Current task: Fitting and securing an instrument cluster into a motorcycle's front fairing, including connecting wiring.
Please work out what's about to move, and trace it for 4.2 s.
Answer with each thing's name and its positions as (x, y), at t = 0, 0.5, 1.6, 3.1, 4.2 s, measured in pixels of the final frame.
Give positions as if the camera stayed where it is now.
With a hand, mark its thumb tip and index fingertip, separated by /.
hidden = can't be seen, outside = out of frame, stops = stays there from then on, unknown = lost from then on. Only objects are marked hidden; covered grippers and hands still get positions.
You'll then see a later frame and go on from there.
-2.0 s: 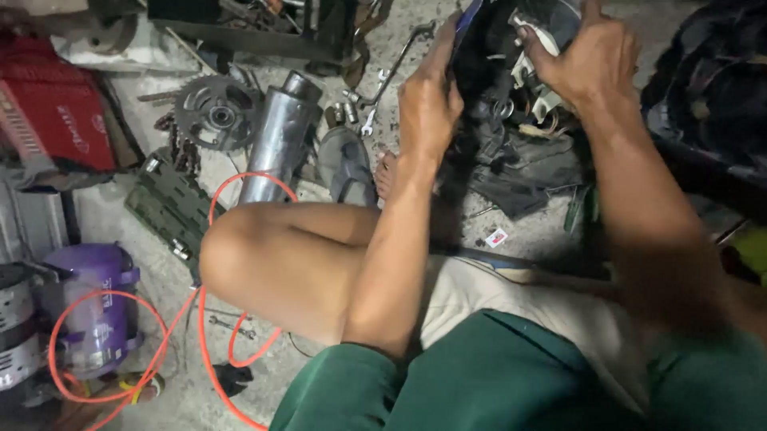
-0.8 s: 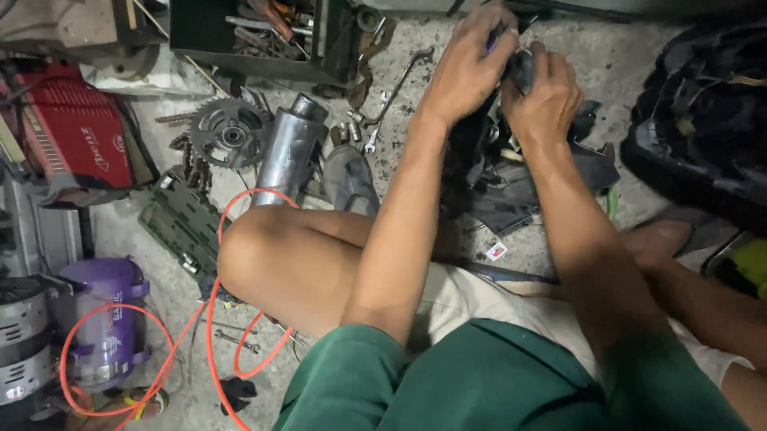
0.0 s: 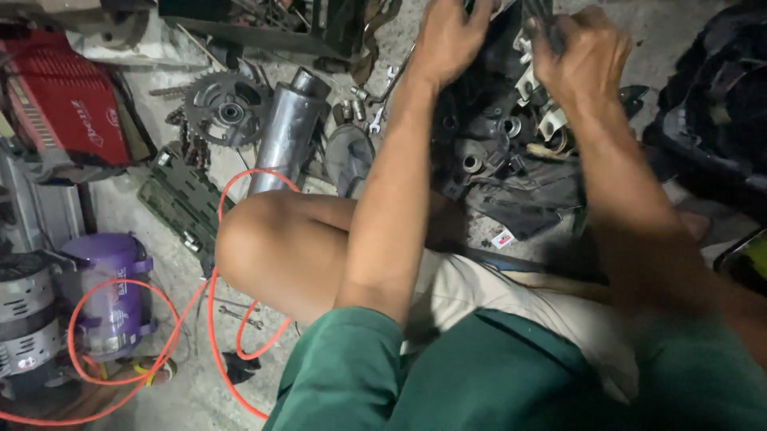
black motorcycle front fairing with blue decal: (497, 144) (497, 98) (516, 136) (544, 132) (549, 73)
instrument cluster with round dial and white back: (539, 54) (548, 59) (571, 94) (603, 109) (649, 62)
left hand: outside (550, 120)/(503, 82) (543, 169)/(510, 84) (522, 157)/(528, 107) (539, 125)/(532, 75)
right hand: (535, 24)/(559, 21) (546, 30)/(573, 31) (588, 58)/(591, 51) (610, 107)/(657, 92) (612, 82)/(670, 48)

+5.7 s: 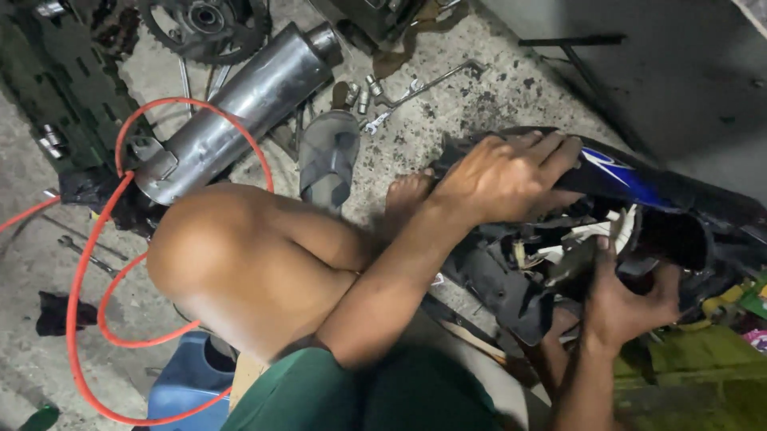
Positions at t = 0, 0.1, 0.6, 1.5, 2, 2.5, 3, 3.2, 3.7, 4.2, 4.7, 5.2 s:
black motorcycle front fairing with blue decal: (557, 221) (553, 223) (549, 224) (583, 228) (641, 220) (673, 267) (657, 283) (639, 283) (615, 260) (637, 241) (547, 233) (521, 200)
instrument cluster with round dial and white back: (635, 245) (634, 244) (625, 238) (660, 236) (702, 240) (685, 240) (673, 247) (659, 246) (626, 218) (643, 205) (574, 167) (482, 142)
left hand: (570, 202)/(571, 144) (574, 201)/(570, 145) (569, 197)/(558, 150) (566, 194)/(572, 140) (544, 166)/(561, 131) (664, 181)/(675, 147) (658, 181)/(639, 168) (652, 184)/(646, 167) (625, 189)/(609, 172) (620, 156)/(598, 143) (526, 121)/(496, 132) (426, 149)/(421, 157)
right hand: (609, 242)/(636, 253) (603, 240)/(623, 260) (595, 237)/(614, 255) (626, 241)/(689, 224) (640, 222)/(676, 199) (617, 216)/(631, 190) (618, 236)/(633, 214) (593, 270)/(645, 293) (622, 256)/(619, 266) (643, 250)/(643, 257) (760, 406)/outside (605, 272)/(609, 259)

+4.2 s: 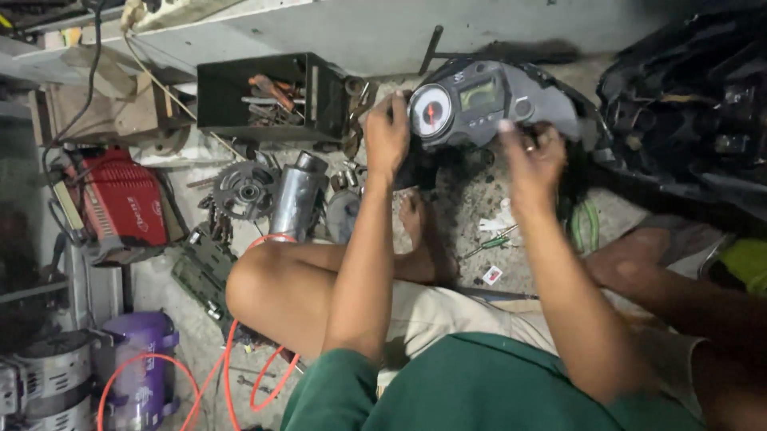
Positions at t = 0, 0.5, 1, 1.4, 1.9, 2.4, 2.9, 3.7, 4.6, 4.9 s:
black motorcycle front fairing with blue decal: (491, 126) (487, 175) (498, 173) (498, 173) (490, 176) (495, 178) (493, 179) (465, 188) (446, 196) (449, 200)
instrument cluster with round dial and white back: (464, 105) (453, 123) (432, 161) (436, 158) (430, 156) (433, 154) (437, 153) (415, 161) (400, 162) (402, 161)
dark-handled screwdriver with metal end cap: (556, 206) (556, 206) (556, 206) (556, 206) (556, 206) (556, 206) (570, 206) (423, 148) (398, 154) (412, 151)
left hand: (398, 99)/(405, 102) (389, 126)/(388, 146) (397, 193)/(402, 201) (428, 194)/(393, 185) (424, 212)/(412, 196) (425, 206)/(393, 180) (429, 208)/(395, 185) (425, 200)/(394, 158) (419, 197)/(392, 159) (420, 196)/(388, 157)
right hand: (503, 127)/(530, 130) (596, 145)/(610, 114) (532, 163)/(544, 153) (535, 187)/(563, 177) (568, 187)/(562, 190) (588, 264)/(594, 266) (562, 222)/(578, 216) (419, 159)/(420, 139) (401, 167)/(384, 142) (402, 161)/(401, 141)

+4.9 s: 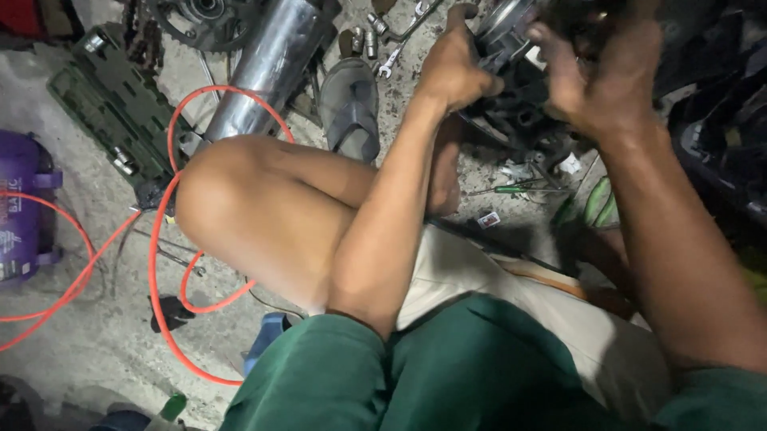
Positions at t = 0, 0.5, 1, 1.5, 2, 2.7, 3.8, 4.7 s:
black motorcycle front fairing with blue decal: (527, 108) (530, 102) (531, 102) (527, 98) (533, 104) (545, 96) (604, 65) (625, 48)
instrument cluster with round dial and white back: (513, 26) (512, 28) (502, 18) (508, 2) outside (509, 12) outside outside
dark-handled screwdriver with metal end cap: (575, 18) (586, 20) (563, 12) outside (518, 27) outside (509, 18) (526, 17)
left hand: (490, 89)/(468, 7) (493, 85)/(465, 2) (491, 77)/(471, 19) (490, 79)/outside (487, 81)/outside (484, 80)/outside (481, 74)/outside (480, 71)/outside
right hand: (543, 29)/outside (547, 16)/outside (518, 4)/outside outside (482, 32)/(499, 47) (524, 10)/outside (504, 42)/outside (512, 37)/outside

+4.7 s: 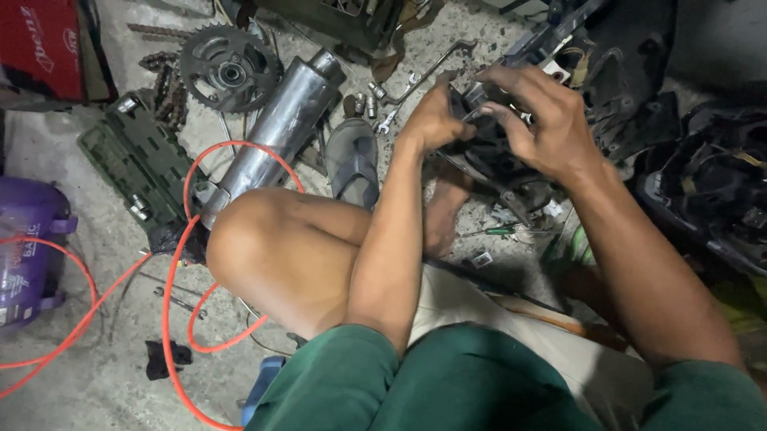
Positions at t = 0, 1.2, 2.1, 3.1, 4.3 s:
black motorcycle front fairing with blue decal: (581, 120) (571, 119) (561, 114) (559, 113) (575, 94)
instrument cluster with round dial and white back: (521, 66) (509, 70) (499, 78) (491, 79) (503, 72)
dark-handled screwdriver with metal end cap: (503, 96) (498, 87) (518, 70) (500, 68) (488, 69)
right hand: (494, 110)/(486, 74) (490, 103)/(471, 64) (507, 82)/(498, 37) (482, 83)/(481, 36) (467, 95)/(469, 53)

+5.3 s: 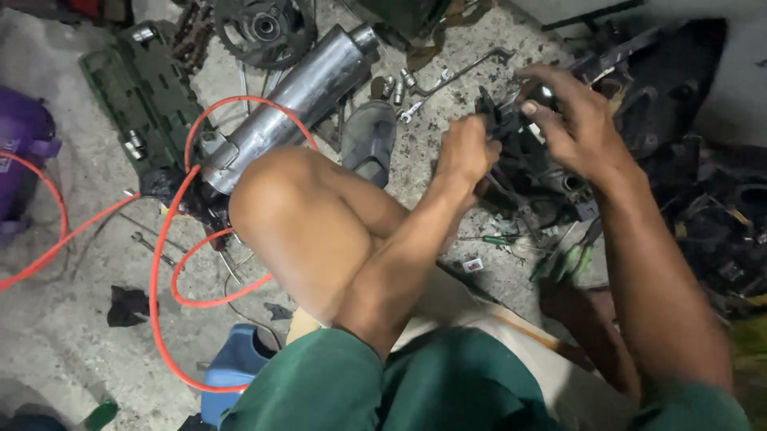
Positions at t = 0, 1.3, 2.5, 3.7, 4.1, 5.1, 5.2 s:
black motorcycle front fairing with blue decal: (611, 132) (607, 139) (590, 149) (592, 137) (605, 129) (588, 210) (603, 219)
instrument cluster with round dial and white back: (563, 78) (572, 87) (533, 113) (580, 89) (519, 105) (629, 136) (644, 139)
dark-handled screwdriver with metal end cap: (542, 93) (527, 101) (581, 74) (527, 95) (563, 82) (700, 177) (727, 175)
left hand: (487, 150)/(486, 140) (483, 155)/(477, 117) (486, 153)/(473, 121) (486, 147)/(469, 117) (489, 142)/(447, 130) (569, 143)/(593, 91) (586, 139)/(608, 89)
right hand: (530, 114)/(523, 73) (508, 110)/(506, 97) (562, 54)/(563, 72) (500, 83)/(503, 81) (544, 63)/(543, 73) (678, 144)/(671, 157) (712, 136)/(698, 150)

